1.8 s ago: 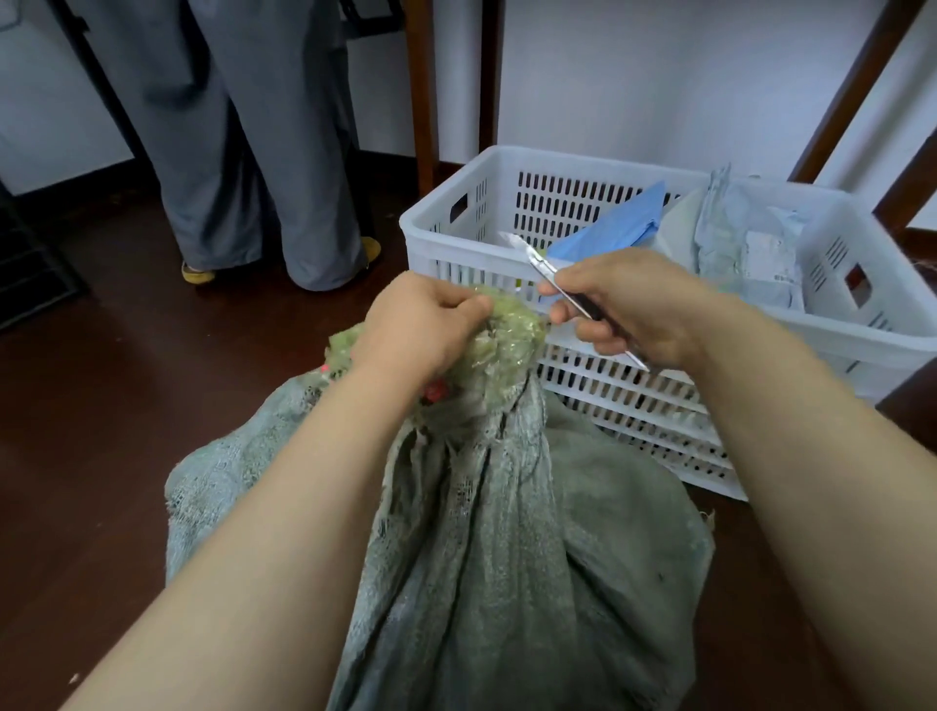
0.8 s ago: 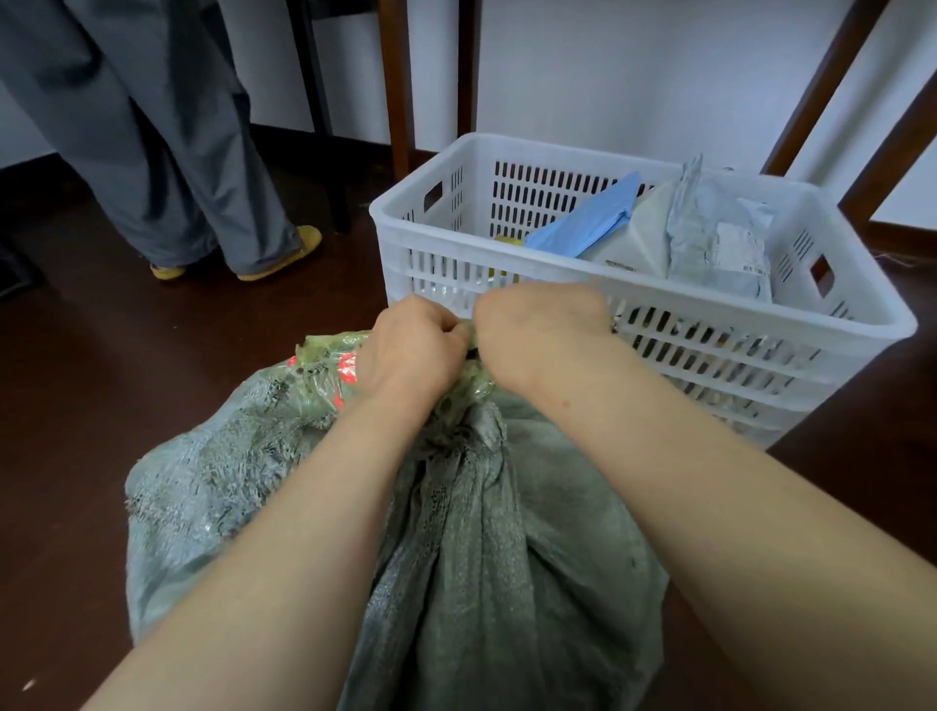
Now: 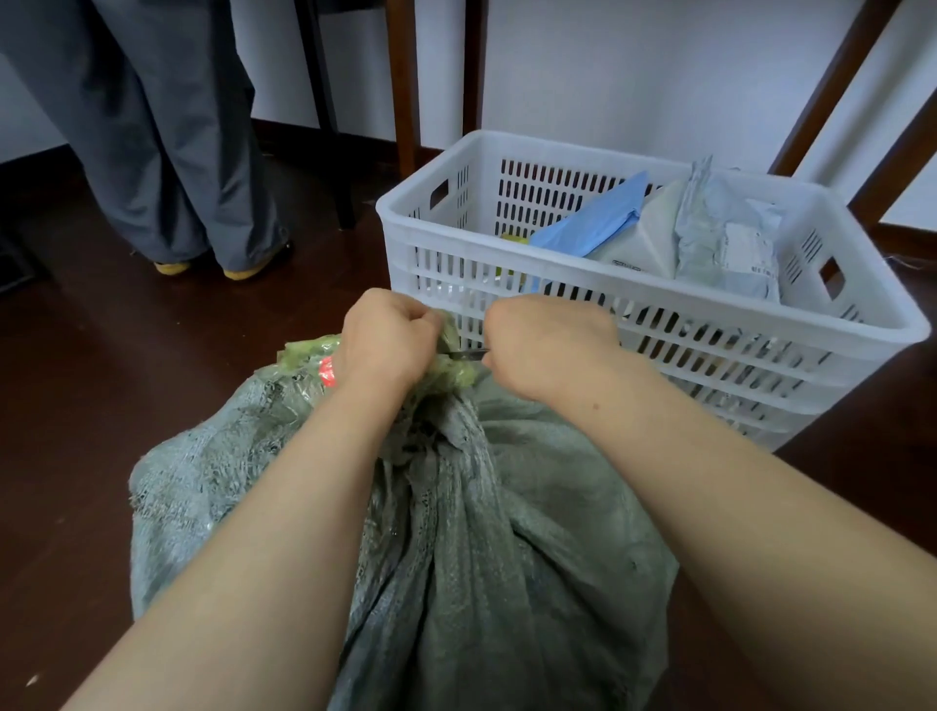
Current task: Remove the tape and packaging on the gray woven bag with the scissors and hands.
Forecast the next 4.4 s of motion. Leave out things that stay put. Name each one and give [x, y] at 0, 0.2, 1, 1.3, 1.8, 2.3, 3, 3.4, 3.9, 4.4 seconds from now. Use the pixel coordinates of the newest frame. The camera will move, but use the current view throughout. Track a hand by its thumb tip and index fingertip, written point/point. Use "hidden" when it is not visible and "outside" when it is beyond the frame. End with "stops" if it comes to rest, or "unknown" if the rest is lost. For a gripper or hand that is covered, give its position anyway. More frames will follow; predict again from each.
slim metal knife: [483, 353] [474, 371] [486, 375] [548, 366] [533, 355] [514, 302] [553, 296] [530, 264] [529, 318] [517, 353]
yellowish tape with red print: [432, 375] [423, 386] [409, 380] [402, 378] [450, 328] [445, 329] [463, 359] [468, 378] [469, 402] [477, 393]
left hand: [444, 306]/[441, 335] [429, 318]/[422, 345] [402, 326]/[411, 343] [412, 313]/[415, 324] [506, 366]/[462, 326] [490, 339]/[488, 313] [454, 361]/[364, 301] [416, 331]/[379, 259] [432, 363]/[440, 338] [441, 355]/[427, 355]
right hand: [505, 347]/[512, 358] [496, 359]/[496, 370] [500, 372]/[512, 391] [522, 364]/[524, 377] [485, 325]/[495, 339] [480, 311]/[497, 331] [516, 291]/[512, 302] [493, 281]/[508, 298] [484, 261]/[478, 315] [516, 350]/[530, 382]

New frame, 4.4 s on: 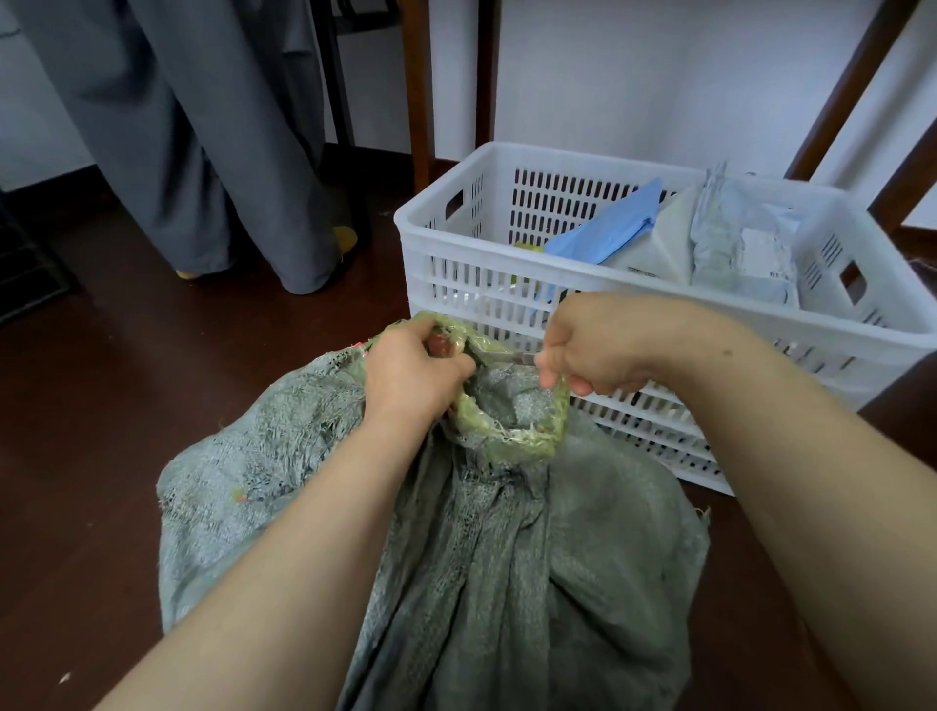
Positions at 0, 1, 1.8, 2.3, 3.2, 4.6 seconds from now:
gray woven bag: [454, 528] [452, 533] [446, 533] [446, 527] [443, 548] [452, 536]
slim metal knife: [534, 359] [492, 341] [484, 349] [517, 339] [512, 295] [571, 308]
yellowish tape with red print: [495, 399] [481, 398] [478, 400] [489, 388] [562, 461] [505, 433]
left hand: [459, 362]/[446, 362] [454, 347]/[428, 302] [472, 352]/[435, 325] [436, 345]/[445, 328] [534, 413]/[541, 391] [448, 404]/[425, 396]
right hand: [533, 356]/[547, 388] [490, 343]/[499, 365] [480, 352]/[486, 372] [512, 341]/[508, 359] [504, 301]/[499, 320] [505, 328]/[534, 330]

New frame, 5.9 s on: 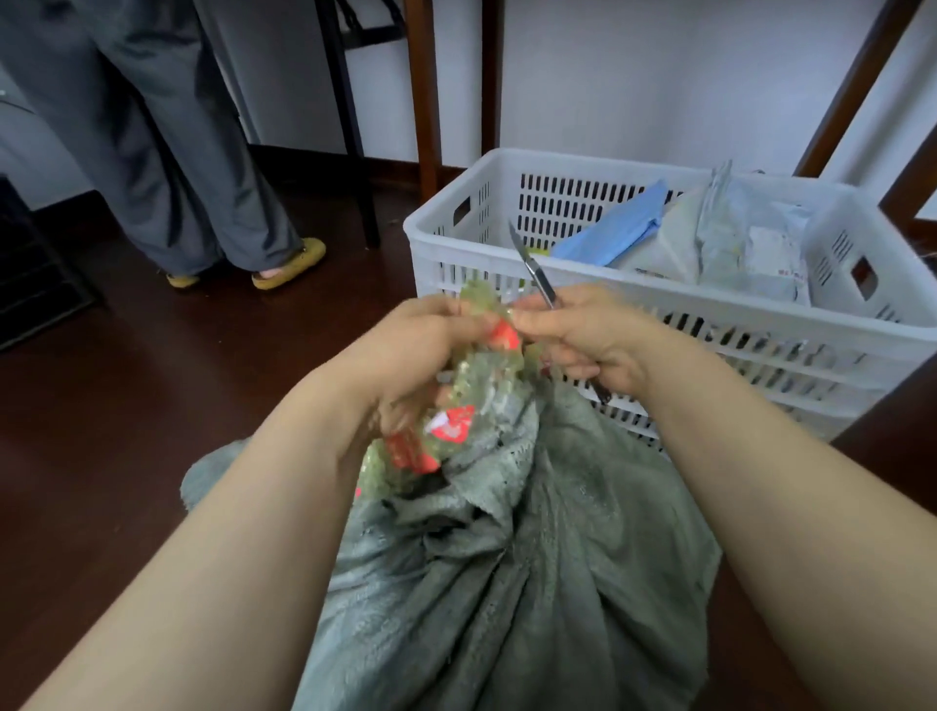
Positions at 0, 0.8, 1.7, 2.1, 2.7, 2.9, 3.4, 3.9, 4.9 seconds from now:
slim metal knife: [552, 299] [557, 259] [508, 303] [523, 285] [516, 294] [513, 295] [505, 302] [500, 310] [507, 304]
yellowish tape with red print: [461, 388] [482, 360] [481, 398] [481, 375] [482, 379] [483, 378] [475, 382] [482, 391] [474, 402]
left hand: [493, 314]/[499, 333] [439, 347]/[453, 333] [440, 289]/[442, 318] [467, 319]/[453, 318] [459, 317]/[453, 310] [445, 308]/[446, 316] [455, 324]/[448, 320] [455, 318]/[453, 302] [451, 329]/[455, 337]
right hand: [503, 325]/[507, 321] [534, 311]/[536, 291] [460, 328]/[498, 335] [482, 321]/[500, 324] [478, 334]/[492, 334] [473, 335]/[485, 334] [473, 346]/[479, 347] [459, 346]/[474, 346] [461, 345]/[483, 345]

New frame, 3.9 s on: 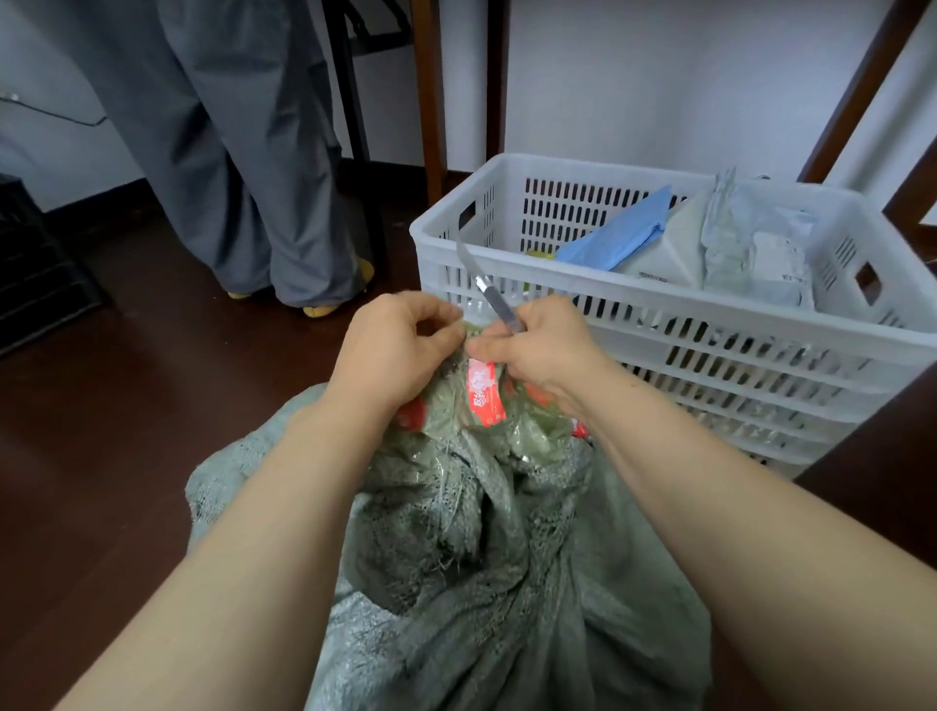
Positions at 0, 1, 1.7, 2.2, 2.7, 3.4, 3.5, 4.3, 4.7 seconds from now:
gray woven bag: [476, 542] [473, 539] [465, 534] [469, 532] [469, 543] [471, 535] [468, 530] [478, 520] [473, 521]
slim metal knife: [507, 314] [513, 307] [471, 302] [499, 306] [494, 312] [523, 294] [563, 275] [548, 275] [518, 341]
yellowish tape with red print: [488, 393] [480, 404] [450, 403] [474, 400] [477, 401] [479, 394] [481, 392] [494, 390] [485, 387]
left hand: [462, 321]/[460, 306] [458, 332]/[462, 340] [432, 307]/[420, 298] [443, 308]/[442, 308] [456, 313]/[460, 327] [437, 310]/[448, 337] [440, 294]/[457, 328] [458, 386]/[469, 356] [452, 380]/[456, 330]
right hand: [465, 349]/[480, 349] [467, 348]/[489, 348] [442, 352]/[460, 337] [452, 343]/[476, 346] [453, 339]/[476, 348] [467, 304]/[478, 334] [500, 275]/[509, 291] [531, 278]/[519, 305] [521, 337]/[534, 369]

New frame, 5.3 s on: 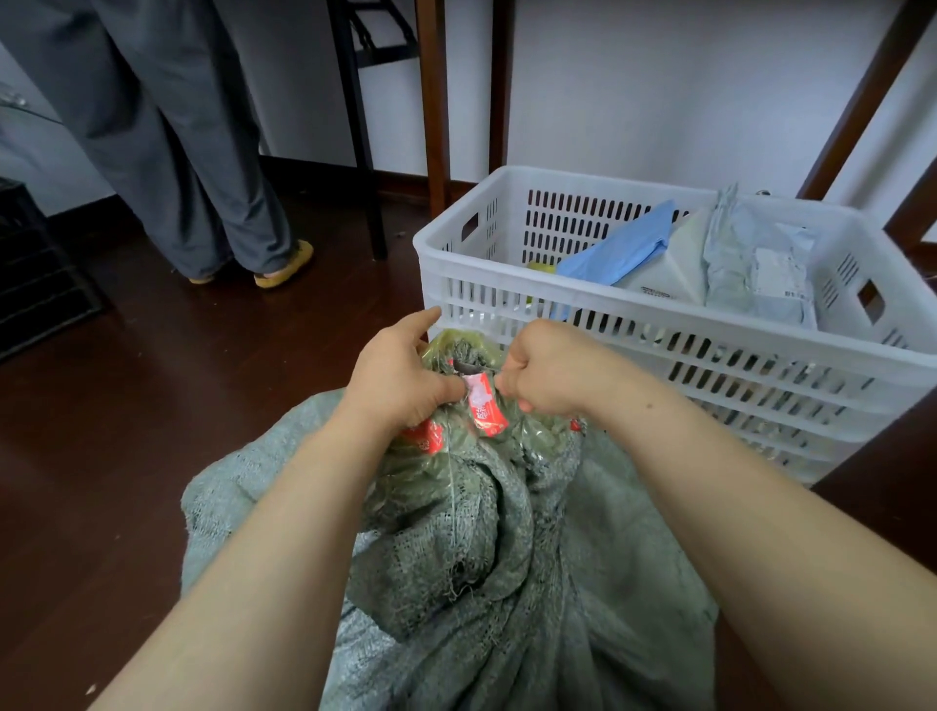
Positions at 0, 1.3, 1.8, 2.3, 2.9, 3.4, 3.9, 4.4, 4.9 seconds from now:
gray woven bag: [476, 542] [461, 545] [453, 541] [470, 525] [479, 521] [477, 527] [466, 535] [455, 564] [439, 583]
slim metal knife: [493, 372] [470, 344] [492, 366] [592, 272] [535, 303] [566, 304] [511, 349] [489, 379] [471, 401]
yellowish tape with red print: [483, 406] [448, 390] [455, 388] [457, 402] [493, 403] [495, 414] [478, 435] [453, 466] [430, 484]
left hand: [467, 387]/[439, 306] [444, 359]/[457, 372] [462, 340]/[457, 341] [421, 386]/[425, 388] [472, 298]/[479, 306] [415, 293]/[438, 299] [448, 327]/[447, 356] [426, 378]/[430, 382] [360, 382]/[370, 395]
right hand: [495, 375]/[507, 386] [452, 342]/[478, 384] [473, 359]/[474, 390] [587, 268]/[582, 298] [487, 316]/[490, 312] [539, 339]/[562, 328] [448, 389]/[472, 384] [436, 414]/[448, 414] [423, 450]/[436, 448]

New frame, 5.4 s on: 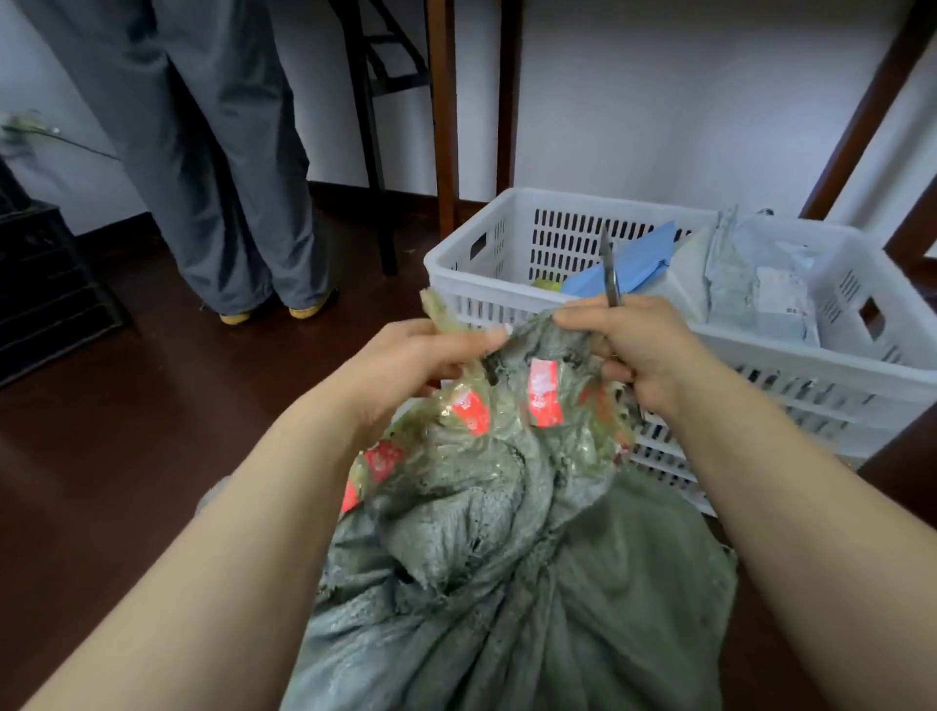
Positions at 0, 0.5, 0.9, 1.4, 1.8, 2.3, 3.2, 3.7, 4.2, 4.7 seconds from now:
gray woven bag: [490, 542] [481, 542] [483, 538] [484, 545] [480, 554] [489, 554] [498, 556] [485, 566] [478, 574] [470, 580]
slim metal knife: [613, 301] [616, 363] [589, 343] [576, 324] [587, 348] [736, 385] [694, 384] [566, 388] [587, 366] hidden
yellowish tape with red print: [520, 403] [504, 417] [509, 420] [527, 435] [546, 438] [533, 417] [491, 474] [494, 491] [523, 506] [509, 533]
left hand: [502, 332]/[490, 346] [417, 355]/[406, 363] [493, 342]/[481, 330] [515, 323]/[497, 362] [535, 376]/[510, 405] [499, 353]/[478, 373] [529, 403]/[539, 407] [536, 416]/[526, 458] [552, 409]/[526, 434] [560, 412]/[533, 434]
right hand: [548, 323]/[559, 318] [543, 386]/[552, 385] [514, 367]/[524, 352] [515, 324]/[519, 331] [533, 365]/[545, 358] [694, 389]/[702, 392] [647, 337]/[626, 333] [508, 343]/[510, 367] [541, 379]/[532, 377] [657, 447]/[650, 452]

